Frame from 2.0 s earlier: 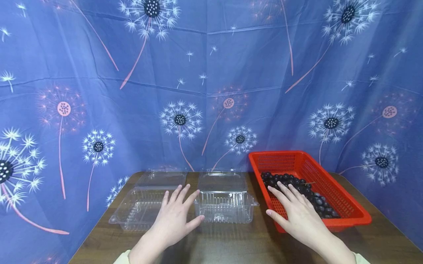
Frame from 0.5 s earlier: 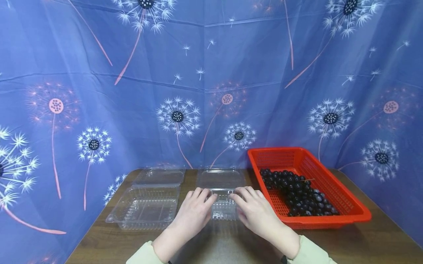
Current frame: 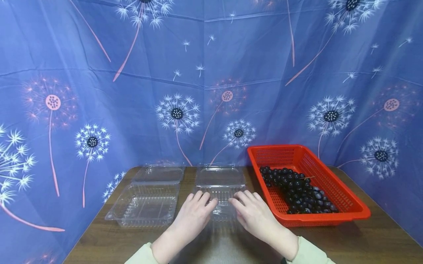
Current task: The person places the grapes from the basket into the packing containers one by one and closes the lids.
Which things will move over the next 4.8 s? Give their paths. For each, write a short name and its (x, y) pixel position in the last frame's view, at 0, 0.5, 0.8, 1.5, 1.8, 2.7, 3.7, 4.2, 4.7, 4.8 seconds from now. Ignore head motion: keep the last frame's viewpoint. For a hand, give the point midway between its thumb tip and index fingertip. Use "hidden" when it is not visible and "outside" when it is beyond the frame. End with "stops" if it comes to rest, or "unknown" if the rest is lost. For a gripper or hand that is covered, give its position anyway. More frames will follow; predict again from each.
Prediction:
clear plastic clamshell container: (221, 195) (223, 196) (223, 198) (223, 200) (224, 201) (225, 207) (226, 211) stops
left hand: (217, 210) (216, 217) (217, 222) (215, 231) (215, 235) (216, 246) (201, 221) (199, 217) stops
right hand: (238, 208) (241, 215) (241, 219) (242, 229) (243, 232) (244, 244) (247, 253) stops

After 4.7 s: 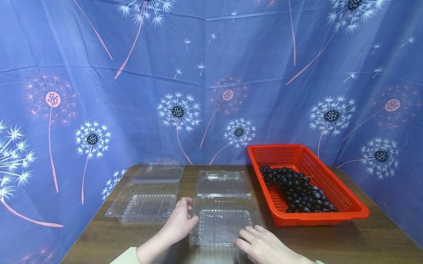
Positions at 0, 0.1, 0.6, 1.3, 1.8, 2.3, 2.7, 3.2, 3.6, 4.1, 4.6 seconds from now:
right hand: (247, 252) (246, 252) (246, 250) (246, 248) (245, 249) (245, 250) (245, 246) (250, 228) (254, 213) (263, 197) (270, 183)

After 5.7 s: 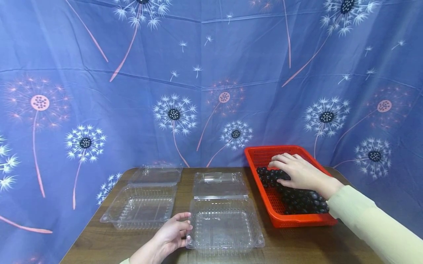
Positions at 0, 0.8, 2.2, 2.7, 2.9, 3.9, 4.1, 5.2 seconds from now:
right hand: (278, 176) (280, 183) (279, 182) (279, 181) (279, 180) (281, 175) (283, 173) (284, 167)

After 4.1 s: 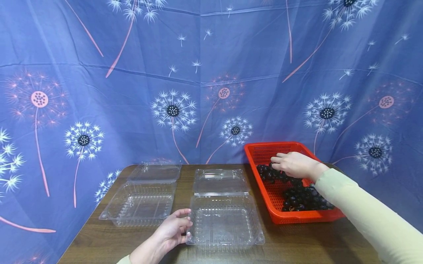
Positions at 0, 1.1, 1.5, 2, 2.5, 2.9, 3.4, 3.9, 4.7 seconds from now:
bunch of dark grapes: (275, 174) (276, 169) (277, 167) (277, 163) (275, 156) (273, 151) (270, 147) (265, 145) (256, 146)
right hand: (283, 170) (285, 164) (288, 160) (289, 154) (288, 147) (287, 141) (285, 137) (282, 134) (273, 132)

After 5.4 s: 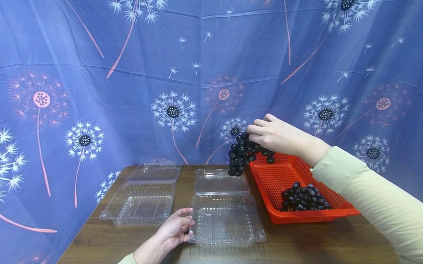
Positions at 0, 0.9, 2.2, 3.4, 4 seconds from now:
bunch of dark grapes: (247, 152) (236, 166) (219, 200) (215, 214) (218, 217)
right hand: (262, 136) (248, 148) (227, 181) (225, 197) (232, 201)

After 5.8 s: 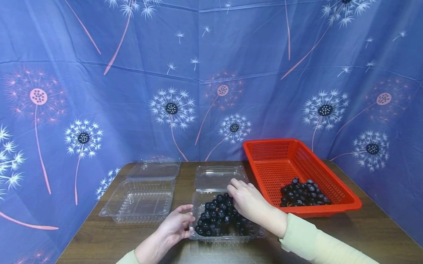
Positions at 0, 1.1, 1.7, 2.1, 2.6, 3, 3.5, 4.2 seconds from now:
right hand: (237, 199) (236, 202) (226, 217) (222, 220) (216, 217) (216, 211) (215, 213) (217, 215)

